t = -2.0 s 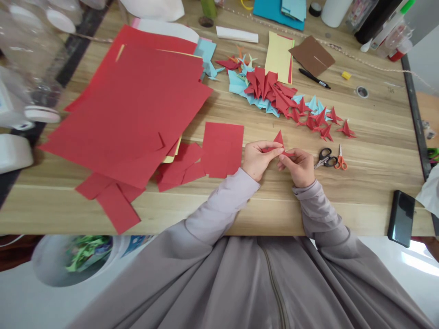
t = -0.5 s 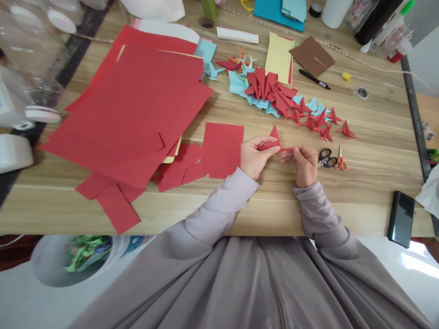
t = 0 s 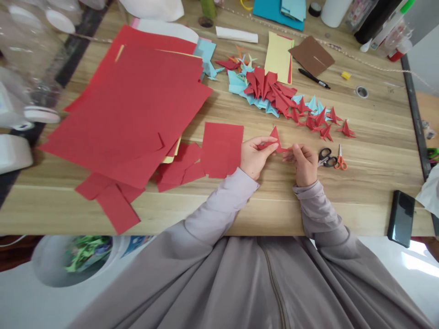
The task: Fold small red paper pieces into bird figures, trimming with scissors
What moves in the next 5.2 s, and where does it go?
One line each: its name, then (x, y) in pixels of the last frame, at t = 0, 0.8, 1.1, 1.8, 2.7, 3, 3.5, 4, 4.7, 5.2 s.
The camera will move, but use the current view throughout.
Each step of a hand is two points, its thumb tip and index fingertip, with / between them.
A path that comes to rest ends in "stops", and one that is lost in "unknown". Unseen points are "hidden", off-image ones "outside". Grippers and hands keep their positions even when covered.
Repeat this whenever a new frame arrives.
red origami paper bird: (276, 142) (279, 144) (280, 144) (286, 143) (292, 146) stops
left hand: (280, 144)/(277, 140) (284, 149)/(279, 142) (280, 145)/(278, 141) (279, 140)/(283, 139) (286, 156)/(283, 147) (285, 155)/(284, 146) (284, 153)/(284, 149) (284, 150)/(283, 147) (283, 151)/(283, 152) (285, 155)/(290, 151)
right hand: (292, 144)/(288, 152) (279, 154)/(282, 156) (279, 154)/(281, 154) (286, 148)/(288, 151) (287, 147)/(287, 153) (288, 146)/(287, 153) (287, 147)/(284, 150) (287, 148)/(286, 148) stops

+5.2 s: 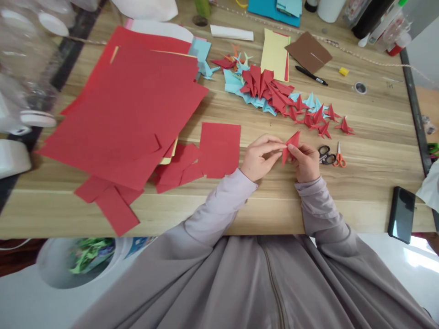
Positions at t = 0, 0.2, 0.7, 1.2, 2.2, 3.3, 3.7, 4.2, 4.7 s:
left hand: (283, 153)/(288, 149) (282, 153)/(288, 149) (282, 149)/(285, 148) (282, 152)/(286, 148) (284, 150)/(276, 148) (284, 148)/(280, 145) (286, 155)/(284, 150) (285, 153)/(285, 151) (284, 148)/(282, 152)

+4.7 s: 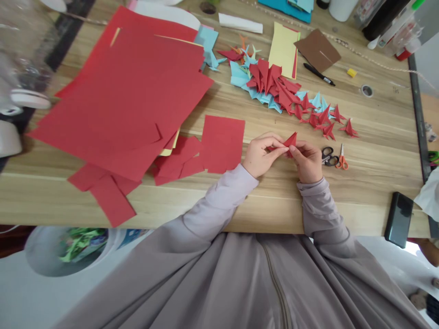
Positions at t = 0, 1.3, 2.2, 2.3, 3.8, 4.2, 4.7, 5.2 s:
left hand: (289, 147)/(286, 151) (290, 148)/(285, 142) (288, 153)/(285, 140) (289, 153)/(285, 141) (287, 148)/(283, 143) (285, 147)/(282, 142) (288, 152)/(285, 139) (287, 152)/(287, 142)
right hand: (290, 147)/(288, 147) (286, 148)/(285, 152) (286, 148)/(286, 151) (287, 147)/(286, 151) (278, 153)/(283, 156) (280, 154)/(283, 158) (289, 146)/(286, 153) (291, 143)/(287, 153)

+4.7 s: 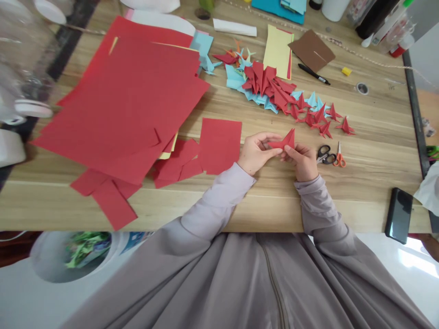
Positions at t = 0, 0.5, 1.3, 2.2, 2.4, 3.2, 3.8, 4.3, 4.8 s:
red origami paper bird: (287, 141) (287, 141) (289, 143) (290, 145) (289, 145) (298, 145) (290, 148) stops
left hand: (285, 152)/(282, 139) (284, 151)/(283, 142) (283, 151)/(277, 137) (283, 145)/(277, 137) (280, 142)/(273, 133) (277, 136)/(273, 133) (281, 144)/(278, 145) stops

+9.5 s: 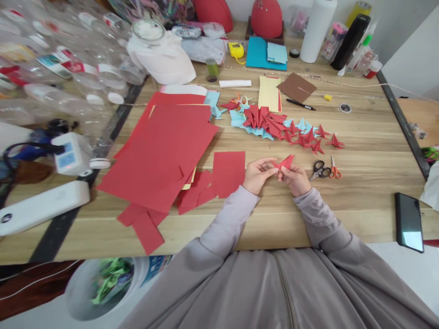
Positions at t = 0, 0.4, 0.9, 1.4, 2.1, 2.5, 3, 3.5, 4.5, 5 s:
red origami paper bird: (286, 164) (286, 163) (286, 163) (282, 164) (281, 163) (279, 161) (280, 159) (278, 158) (274, 163) (273, 164)
left hand: (280, 170)/(277, 160) (281, 171)/(277, 161) (280, 168)/(276, 157) (277, 166)/(273, 159) (280, 167)/(276, 162) (278, 164)/(274, 159) (279, 167)/(274, 160) (274, 162)/(271, 157) (281, 167)/(277, 161) (279, 168)/(278, 166)
right hand: (281, 168)/(280, 173) (280, 168)/(280, 173) (280, 168)/(279, 172) (282, 165)/(279, 172) (278, 169)/(280, 172) (283, 164)/(281, 167) (281, 166)/(282, 164) (288, 161)/(283, 159) (277, 169)/(279, 171) (278, 171)/(277, 174)

